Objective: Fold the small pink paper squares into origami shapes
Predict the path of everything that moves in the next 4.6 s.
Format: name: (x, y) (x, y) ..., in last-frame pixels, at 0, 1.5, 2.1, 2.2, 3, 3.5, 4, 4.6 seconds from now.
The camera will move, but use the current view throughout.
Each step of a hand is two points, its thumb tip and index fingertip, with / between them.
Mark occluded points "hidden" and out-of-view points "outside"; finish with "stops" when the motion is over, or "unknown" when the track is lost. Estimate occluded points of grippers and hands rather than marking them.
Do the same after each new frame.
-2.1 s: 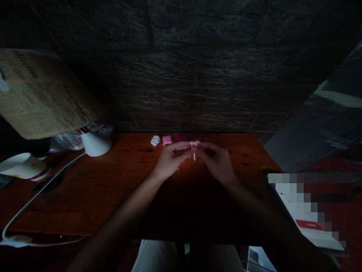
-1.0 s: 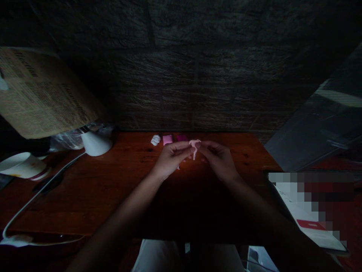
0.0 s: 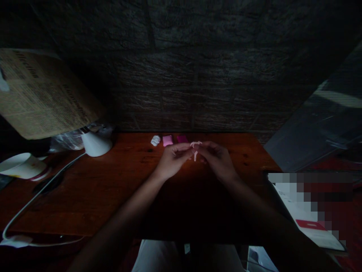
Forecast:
left hand: (199, 151)/(200, 147) (197, 147)/(199, 149) (198, 149)/(199, 147) (198, 149)/(199, 145) (194, 145)/(194, 144) (195, 146)/(194, 143) (196, 149)/(194, 143) (198, 151)/(197, 146)

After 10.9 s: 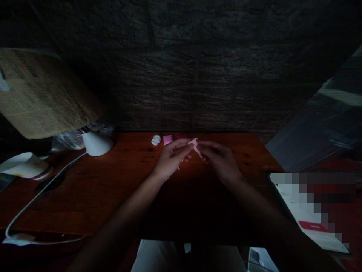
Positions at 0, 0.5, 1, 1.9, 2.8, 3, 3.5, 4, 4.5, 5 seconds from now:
right hand: (197, 147)/(196, 144) (196, 146)/(195, 146) (196, 149)/(191, 146) (198, 145)/(195, 146) (196, 143)/(196, 152) (196, 143)/(196, 153) (196, 143)/(196, 150) (196, 147)/(195, 144) stops

